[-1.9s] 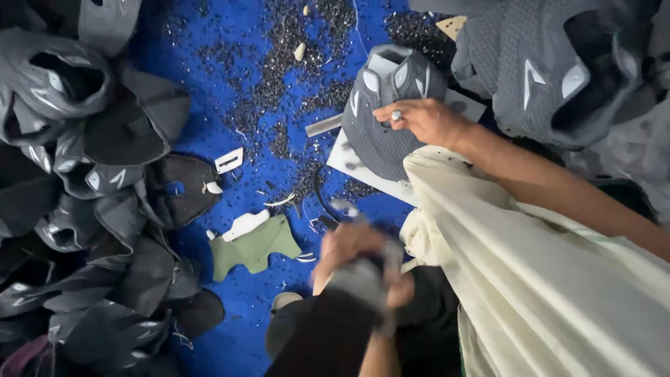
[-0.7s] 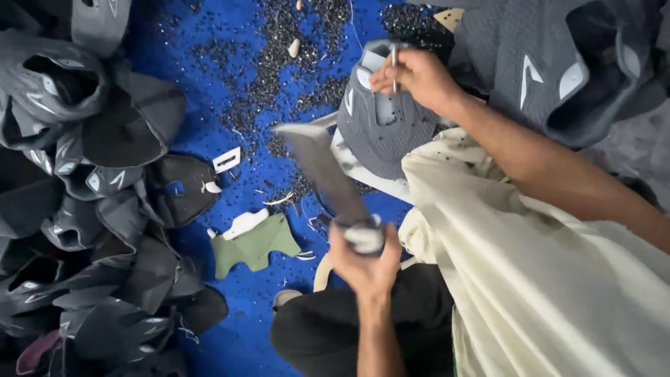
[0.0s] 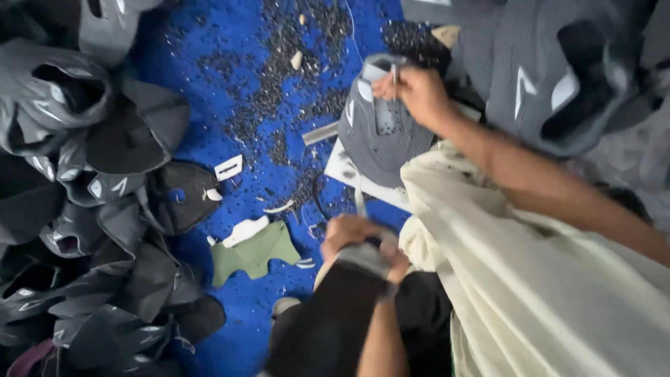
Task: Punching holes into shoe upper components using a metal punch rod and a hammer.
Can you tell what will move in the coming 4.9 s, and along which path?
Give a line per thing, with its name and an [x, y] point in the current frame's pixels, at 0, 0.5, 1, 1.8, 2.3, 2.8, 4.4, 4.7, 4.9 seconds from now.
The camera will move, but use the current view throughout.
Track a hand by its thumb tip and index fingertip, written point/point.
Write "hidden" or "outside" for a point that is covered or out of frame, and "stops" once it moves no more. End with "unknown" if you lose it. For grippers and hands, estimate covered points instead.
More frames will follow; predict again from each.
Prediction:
flat metal bar hammer with wrapped handle: [340, 304] [310, 320] [341, 212] [279, 323] [300, 308] [317, 299] [393, 270] stops
metal punch rod: [395, 82] [395, 68] [372, 95] [370, 101] [368, 94] [365, 86] outside outside [508, 1]
grey shoe upper with white logos: [383, 124] [383, 124] [383, 124] [383, 124] [383, 124] [383, 124] [192, 71] [45, 87] hidden
left hand: [394, 239]/[354, 232] [390, 244]/[349, 235] [385, 235]/[363, 231] [368, 263]/[342, 260] [369, 240]/[332, 238] [381, 219]/[343, 222] [231, 138]/[227, 137] [336, 225]/[346, 216] [347, 211]/[339, 194]
right hand: [386, 83]/[385, 87] [387, 69]/[386, 75] [369, 82]/[367, 87] [361, 98]/[358, 104] [363, 92]/[360, 95] [358, 87]/[356, 89] outside outside [403, 234]/[385, 227]

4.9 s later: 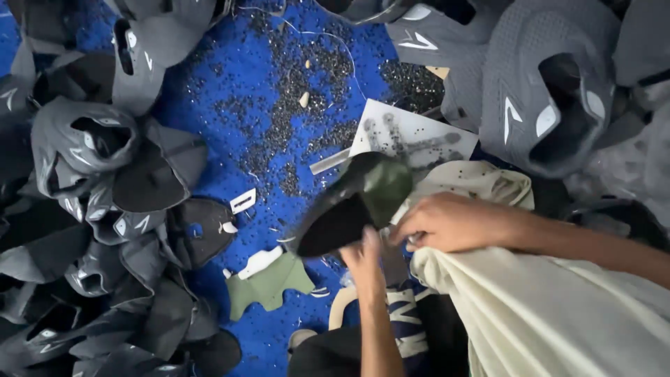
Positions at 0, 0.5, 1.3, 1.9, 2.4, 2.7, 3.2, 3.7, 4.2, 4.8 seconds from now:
flat metal bar hammer with wrapped handle: [401, 291] [401, 291] [401, 291] [379, 269] [379, 209] [331, 241] [374, 205] [365, 229] [345, 276] [306, 226]
metal punch rod: [486, 33] [453, 68] [419, 104] [388, 141] [390, 135] [391, 131] [393, 137] [387, 135] [385, 112] [385, 96]
black and green shoe upper: [354, 204] [339, 85] [386, 147] stops
left hand: [358, 231]/[350, 215] [310, 114]/[311, 93] [409, 246]/[394, 220] [420, 320]/[382, 294] [418, 247]/[393, 239] [393, 271]/[360, 267] [414, 236]/[393, 228] [408, 232]/[393, 232] [402, 227]/[376, 228] [390, 291]/[358, 282]
right hand: [414, 249]/[396, 243] [358, 72]/[340, 43] [414, 115]/[410, 117] [386, 151]/[386, 149] [395, 164]/[380, 157] [383, 134]/[382, 137] [390, 142]/[381, 144] [384, 136]/[375, 136] [381, 117]/[380, 120] [379, 95]/[377, 98]

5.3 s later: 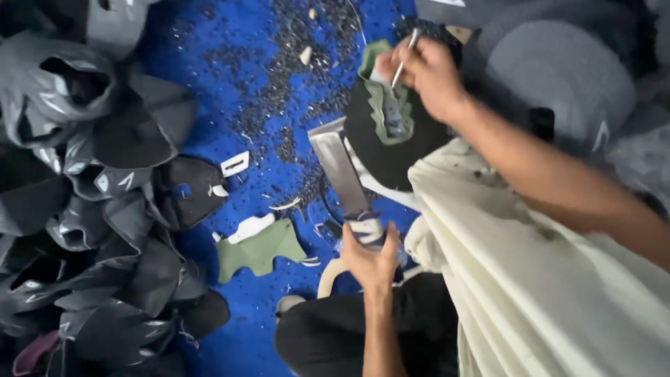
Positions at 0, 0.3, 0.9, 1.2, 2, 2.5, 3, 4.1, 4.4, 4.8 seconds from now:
flat metal bar hammer with wrapped handle: [353, 199] [323, 258] [314, 240] [371, 182] [325, 219] [358, 196] [352, 180] [399, 272] stops
metal punch rod: [405, 58] [375, 114] [376, 101] [376, 94] [375, 73] [381, 62] [369, 88] [446, 184] [423, 114] [402, 46]
grey shoe upper with white logos: hidden hidden hidden hidden hidden hidden hidden [424, 116] [359, 154] [373, 65]
left hand: [391, 223]/[368, 218] [384, 268]/[348, 263] [379, 247]/[348, 244] [392, 215]/[371, 213] [380, 230]/[353, 228] [394, 213]/[372, 206] [385, 183]/[360, 175] [389, 208]/[366, 165] [330, 177]/[326, 167] [335, 98]/[345, 79]
right hand: [401, 50]/[398, 56] [370, 118]/[368, 123] [369, 101]/[364, 105] [376, 134]/[367, 129] [370, 72]/[366, 77] [372, 63]/[369, 69] [368, 91]/[360, 82] [425, 200]/[413, 178] [404, 141]/[412, 90] [401, 58]/[387, 50]

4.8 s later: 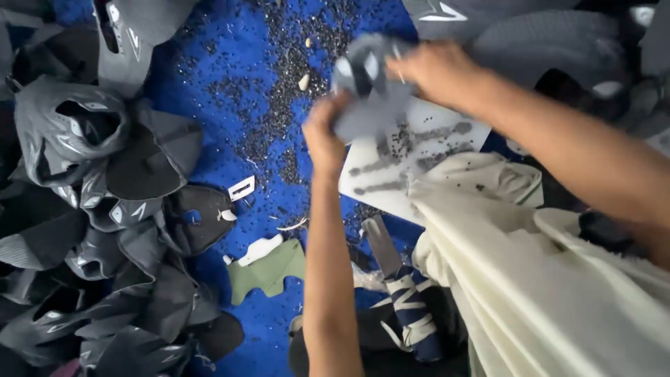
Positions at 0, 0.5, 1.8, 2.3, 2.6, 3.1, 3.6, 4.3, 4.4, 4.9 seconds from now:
flat metal bar hammer with wrapped handle: [398, 278] [398, 278] [388, 220] [370, 332] [369, 212] [400, 181] [391, 217] [390, 175] [379, 211] outside
metal punch rod: [399, 65] hidden [414, 108] [402, 122] [407, 110] [402, 112] [397, 115] [398, 87] [410, 69] [382, 122]
grey shoe upper with white logos: [372, 86] [396, 133] stops
left hand: [337, 119]/[345, 101] [417, 213]/[412, 183] [421, 244]/[399, 239] [433, 247]/[400, 238] [412, 241]/[390, 235] [424, 217]/[392, 199] [417, 216]/[392, 207] [418, 202]/[390, 191] [413, 231]/[389, 224] [408, 306]/[374, 294]
right hand: [399, 76]/[385, 70] [453, 175]/[425, 153] [404, 118]/[400, 130] [401, 123]/[401, 131] [399, 115]/[395, 121] [404, 122]/[387, 116] [395, 104]/[383, 107] [398, 98]/[386, 91] [405, 72]/[401, 82] [376, 124]/[374, 131]

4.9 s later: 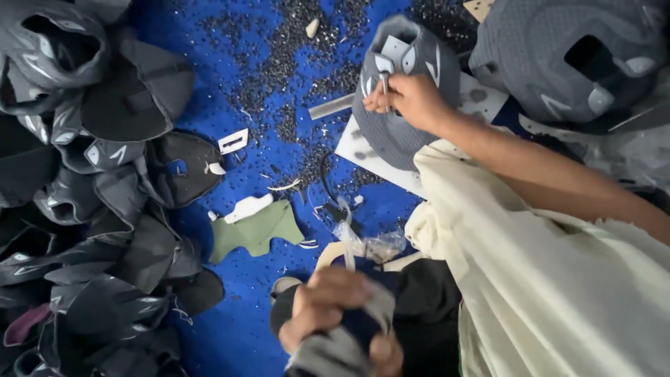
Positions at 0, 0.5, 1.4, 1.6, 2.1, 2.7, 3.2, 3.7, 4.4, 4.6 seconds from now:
flat metal bar hammer with wrapped handle: [333, 356] [290, 315] [361, 188] [308, 326] [307, 204] [391, 270] [397, 265] stops
metal punch rod: [385, 92] [385, 81] [386, 67] [385, 65] [388, 39] [454, 29] outside [417, 190] hidden hidden
grey shoe upper with white logos: [403, 94] [403, 94] [403, 94] [403, 94] [403, 94] [403, 94] [62, 56] hidden hidden hidden
grey shoe upper with white logos: hidden hidden hidden hidden hidden hidden hidden [359, 169] [401, 103] [400, 103]
left hand: [397, 282]/[364, 267] [386, 242]/[348, 238] [397, 206]/[375, 202] [380, 218]/[338, 219] [383, 221]/[346, 216] [388, 275]/[367, 268] [244, 149]/[233, 145] [334, 168]/[330, 161] [376, 157]/[392, 135] [389, 167]/[400, 140]
right hand: [379, 95]/[376, 101] [379, 82]/[375, 88] [376, 67]/[372, 76] [376, 62]/[375, 67] [379, 37]/[378, 45] [448, 34]/[435, 36] outside [416, 193]/[409, 190] [451, 128]/[423, 105] [447, 151]/[422, 124]

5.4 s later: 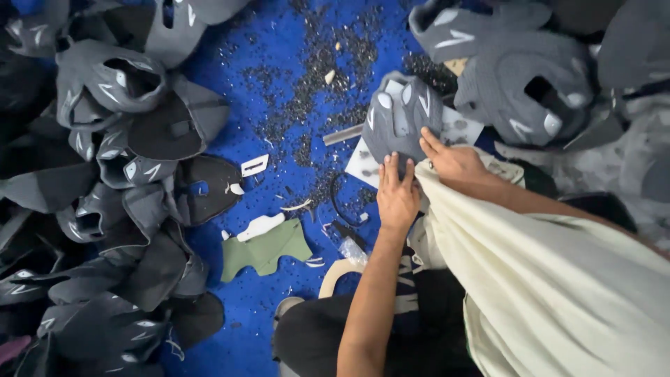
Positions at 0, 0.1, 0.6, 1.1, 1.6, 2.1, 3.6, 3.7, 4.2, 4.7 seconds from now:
flat metal bar hammer with wrapped handle: [406, 283] [406, 283] [406, 283] [396, 255] [365, 216] [388, 206] [362, 257] [380, 228] [355, 247] [358, 195]
metal punch rod: hidden hidden [424, 119] [407, 118] [406, 122] [423, 92] [407, 89] [406, 96] [408, 85] [392, 104]
left hand: [413, 185]/[410, 161] [414, 184]/[411, 161] [409, 181]/[408, 162] [414, 269]/[380, 249] [420, 248]/[368, 220] [415, 221]/[398, 218] [419, 195]/[385, 202] [416, 183]/[389, 187] [416, 183]/[375, 190] [397, 210]/[375, 208]
right hand: [439, 168]/[424, 140] [436, 168]/[425, 140] [426, 130]/[417, 127] [403, 120]/[400, 120] [405, 128]/[394, 124] [410, 104]/[411, 110] [402, 91]/[399, 95] [402, 99]/[398, 100] [404, 78]/[402, 84] [385, 103]/[385, 106]

